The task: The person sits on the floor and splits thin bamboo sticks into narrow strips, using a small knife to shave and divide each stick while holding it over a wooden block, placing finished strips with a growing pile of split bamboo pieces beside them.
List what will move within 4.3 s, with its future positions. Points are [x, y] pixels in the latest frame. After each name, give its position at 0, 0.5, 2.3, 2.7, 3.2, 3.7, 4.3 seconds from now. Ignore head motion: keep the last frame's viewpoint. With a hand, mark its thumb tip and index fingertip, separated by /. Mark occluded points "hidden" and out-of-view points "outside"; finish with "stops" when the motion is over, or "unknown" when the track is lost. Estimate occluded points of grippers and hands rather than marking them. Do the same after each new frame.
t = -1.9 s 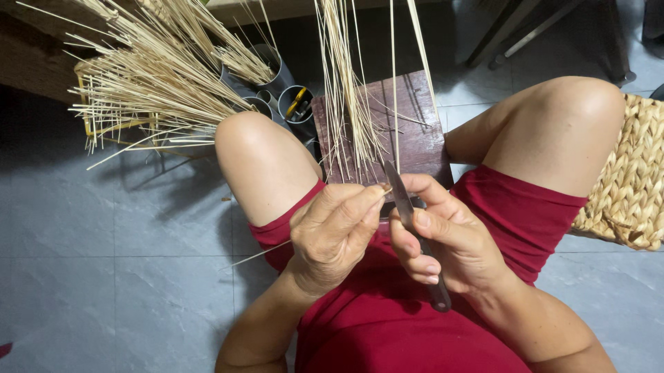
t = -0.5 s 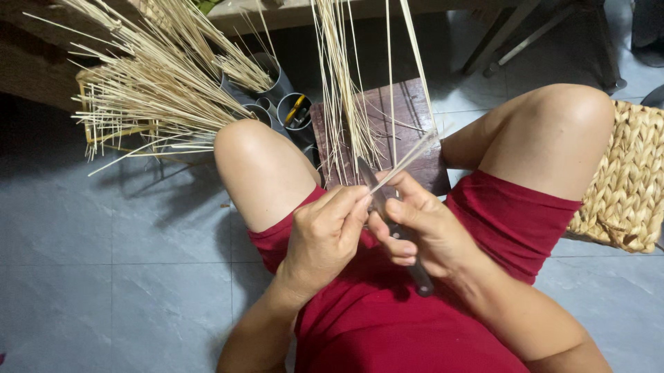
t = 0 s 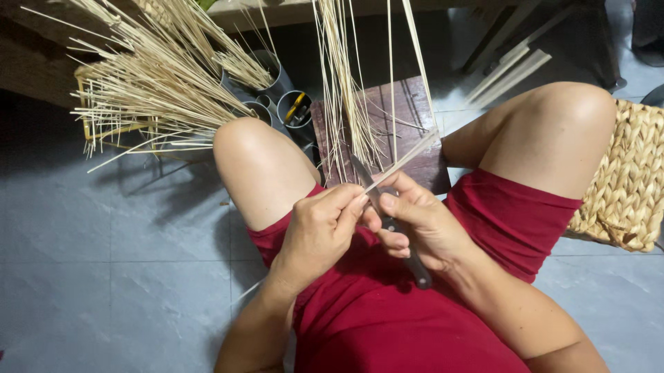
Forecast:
small knife with dark handle: [390, 220] [392, 216] hidden [397, 166] [420, 171] [438, 150] [414, 143]
thin bamboo stick: [389, 173] [408, 159] [323, 74] [352, 88] [411, 95] [430, 93] [395, 120]
thin bamboo strip: hidden [529, 54] [328, 87] [345, 96] [351, 106] [373, 95] [389, 92]
left hand: [363, 200]/[367, 198] [363, 198]/[367, 197] outside [341, 32]/[346, 28] [340, 69]/[341, 61] [370, 63]/[367, 52] [405, 92]/[413, 81]
right hand: [393, 194]/[381, 181] [391, 189]/[379, 180] [365, 204]/[359, 184] [376, 156]/[374, 157] [406, 138]/[404, 137] [425, 132]/[420, 129] [397, 146]/[394, 148]

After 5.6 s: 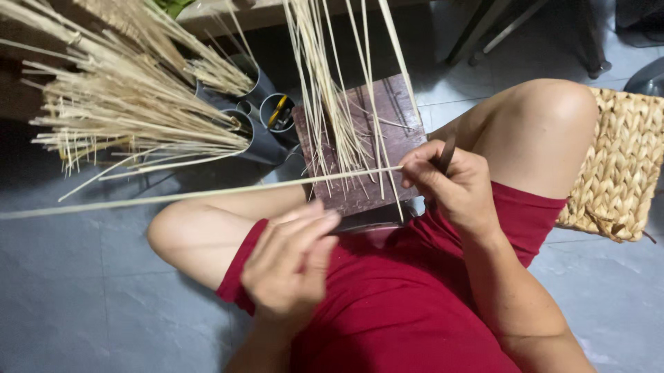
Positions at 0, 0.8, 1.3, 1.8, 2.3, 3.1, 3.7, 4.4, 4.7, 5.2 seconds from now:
small knife with dark handle: [444, 166] [409, 217] [408, 234] [391, 224] [389, 217] [418, 240] [417, 246] [413, 245] [412, 243] [417, 247]
thin bamboo stick: [202, 194] [277, 274] [278, 276] [278, 268] [283, 270] [278, 262] [272, 250] stops
left hand: [329, 233]/[327, 219] [359, 202]/[363, 185] [360, 205]/[360, 193] [363, 209]/[363, 196] [367, 208]/[364, 200] [371, 213]/[372, 204] [370, 218]/[367, 212] [367, 218]/[366, 212] [368, 218]/[365, 212] [378, 220]/[373, 217]
right hand: [413, 165]/[408, 167] [415, 206]/[384, 173] [417, 221]/[384, 191] [393, 237]/[385, 196] [389, 224]/[384, 195] [425, 224]/[393, 204] [426, 231]/[393, 214] [421, 231]/[393, 212] [419, 227]/[396, 211] [430, 231]/[400, 217]

